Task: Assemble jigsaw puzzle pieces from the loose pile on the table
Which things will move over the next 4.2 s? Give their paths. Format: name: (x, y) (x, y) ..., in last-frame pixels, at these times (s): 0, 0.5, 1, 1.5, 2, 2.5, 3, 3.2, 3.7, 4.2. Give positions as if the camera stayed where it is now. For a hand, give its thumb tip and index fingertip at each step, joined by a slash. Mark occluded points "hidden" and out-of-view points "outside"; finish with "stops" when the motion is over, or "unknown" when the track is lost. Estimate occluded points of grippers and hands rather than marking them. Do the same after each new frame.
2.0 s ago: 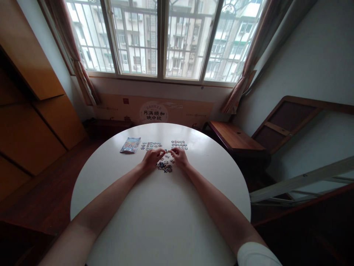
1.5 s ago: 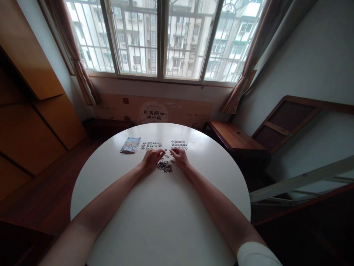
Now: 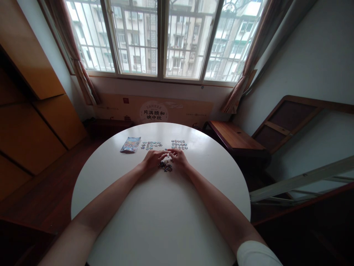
small jigsaw puzzle piece: (168, 151) (168, 151) (167, 151) (167, 152) (168, 152) (169, 152) (176, 151) (176, 151) (174, 152) (173, 151)
right hand: (170, 153)/(166, 150) (170, 153)/(167, 151) (170, 153)/(168, 152) (169, 154)/(167, 154) (169, 153)/(168, 153) (170, 153)/(169, 153) (178, 153)/(177, 154) (177, 153)/(176, 154) (176, 153)/(174, 155) (174, 154)/(172, 154)

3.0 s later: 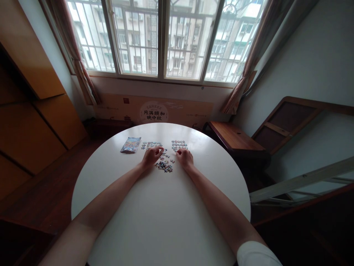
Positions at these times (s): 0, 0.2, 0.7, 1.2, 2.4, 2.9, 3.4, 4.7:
right hand: (178, 153)/(177, 154) (177, 153)/(176, 155) (176, 154)/(174, 155) (174, 154)/(172, 154) (174, 155)/(171, 154) (174, 155)/(171, 154) (177, 153)/(175, 152) (171, 163)/(173, 162)

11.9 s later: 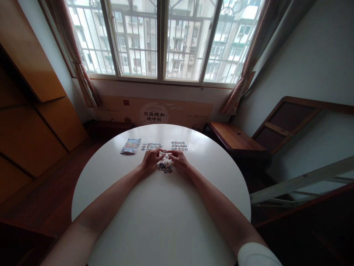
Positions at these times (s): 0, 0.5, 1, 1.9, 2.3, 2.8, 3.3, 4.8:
small dark jigsaw puzzle piece: (165, 151) (165, 151) (165, 152) (165, 153) (165, 153) (165, 153) (165, 153) (156, 149)
left hand: (165, 155)/(164, 153) (165, 155)/(164, 153) (166, 156)/(164, 155) (165, 156)/(165, 155) (165, 156)/(165, 155) (165, 156)/(165, 156) (166, 156)/(165, 155) (158, 150)/(158, 146)

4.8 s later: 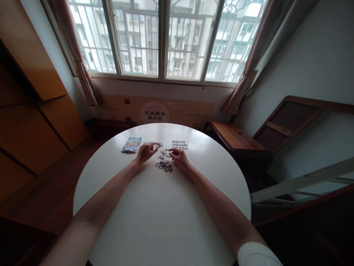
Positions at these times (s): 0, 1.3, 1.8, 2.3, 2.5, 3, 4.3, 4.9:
left hand: (158, 149)/(158, 145) (156, 151)/(156, 149) (157, 150)/(156, 149) (157, 150)/(155, 149) (157, 150)/(156, 149) (156, 150)/(155, 149) (160, 153)/(158, 155) (160, 152)/(157, 155)

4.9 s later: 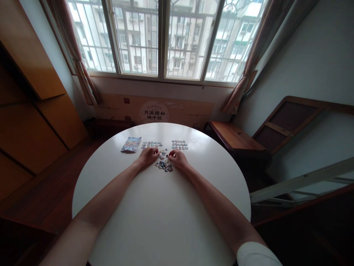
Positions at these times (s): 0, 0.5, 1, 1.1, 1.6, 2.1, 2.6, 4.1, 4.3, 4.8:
left hand: (160, 152)/(157, 155) (160, 153)/(159, 154) (165, 157)/(165, 151) stops

